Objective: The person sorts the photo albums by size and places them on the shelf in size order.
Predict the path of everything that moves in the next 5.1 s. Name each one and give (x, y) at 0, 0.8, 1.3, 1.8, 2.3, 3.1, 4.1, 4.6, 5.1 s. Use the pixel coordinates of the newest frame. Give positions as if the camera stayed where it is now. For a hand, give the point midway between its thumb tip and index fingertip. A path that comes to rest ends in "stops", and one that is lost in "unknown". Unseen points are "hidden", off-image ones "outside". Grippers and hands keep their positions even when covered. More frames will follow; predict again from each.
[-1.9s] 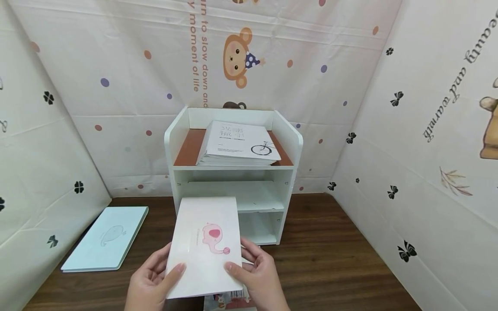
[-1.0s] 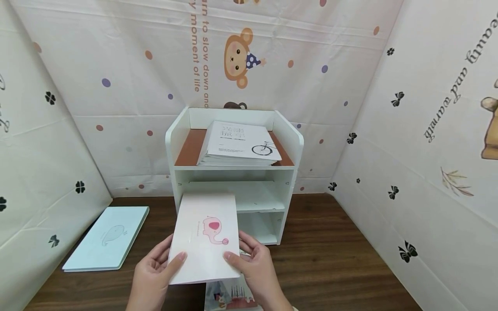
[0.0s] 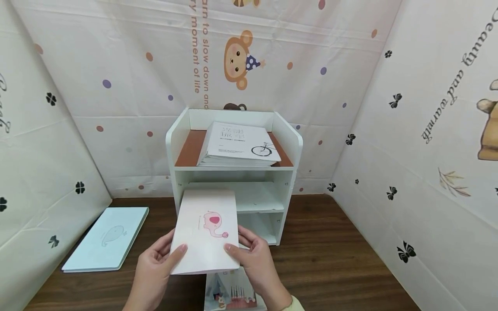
pink elephant album: (206, 230) (207, 223) (207, 218) (207, 214) (208, 211) (207, 207) stops
left hand: (183, 236) (183, 229) (183, 223) (184, 219) (184, 215) (184, 213) (180, 222) (181, 231) (182, 230)
right hand: (230, 236) (230, 229) (230, 223) (230, 219) (230, 215) (229, 211) (229, 221) (229, 227) (229, 227)

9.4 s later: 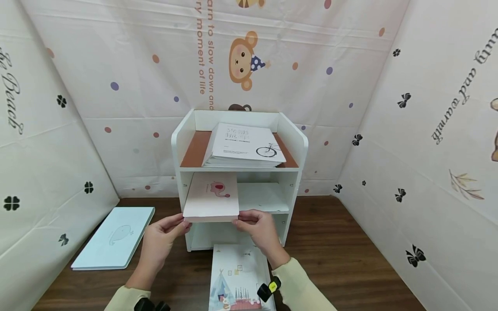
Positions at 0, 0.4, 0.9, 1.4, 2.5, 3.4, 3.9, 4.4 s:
left hand: (186, 219) (186, 218) (186, 218) (186, 217) (186, 216) (183, 217) (180, 220) (171, 227)

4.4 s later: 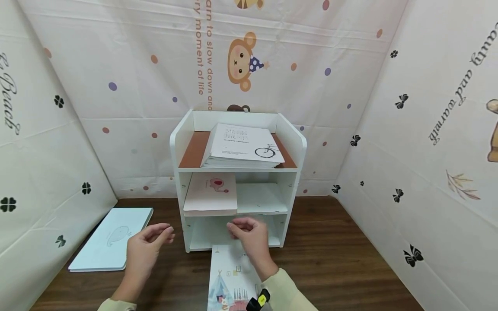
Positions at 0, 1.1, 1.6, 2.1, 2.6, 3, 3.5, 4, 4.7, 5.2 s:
left hand: (170, 228) (138, 241) (122, 246) (113, 246) (104, 247) (95, 248) (91, 248) (94, 246) (91, 245) (88, 244)
right hand: (229, 226) (213, 245) (202, 250) (194, 254) (185, 255) (179, 256) (176, 254) (170, 252) (160, 250) (154, 249)

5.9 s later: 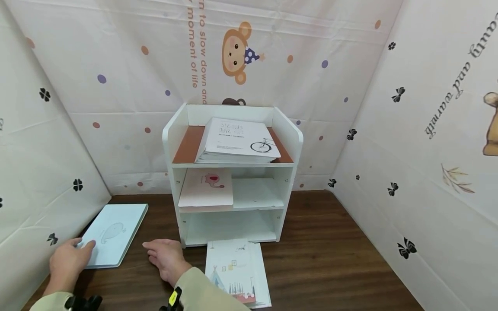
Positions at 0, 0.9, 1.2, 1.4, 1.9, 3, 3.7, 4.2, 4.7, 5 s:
right hand: (145, 248) (134, 246) (132, 245) (130, 245) (123, 247) (119, 252) (123, 251) (129, 247) (130, 246) (132, 243)

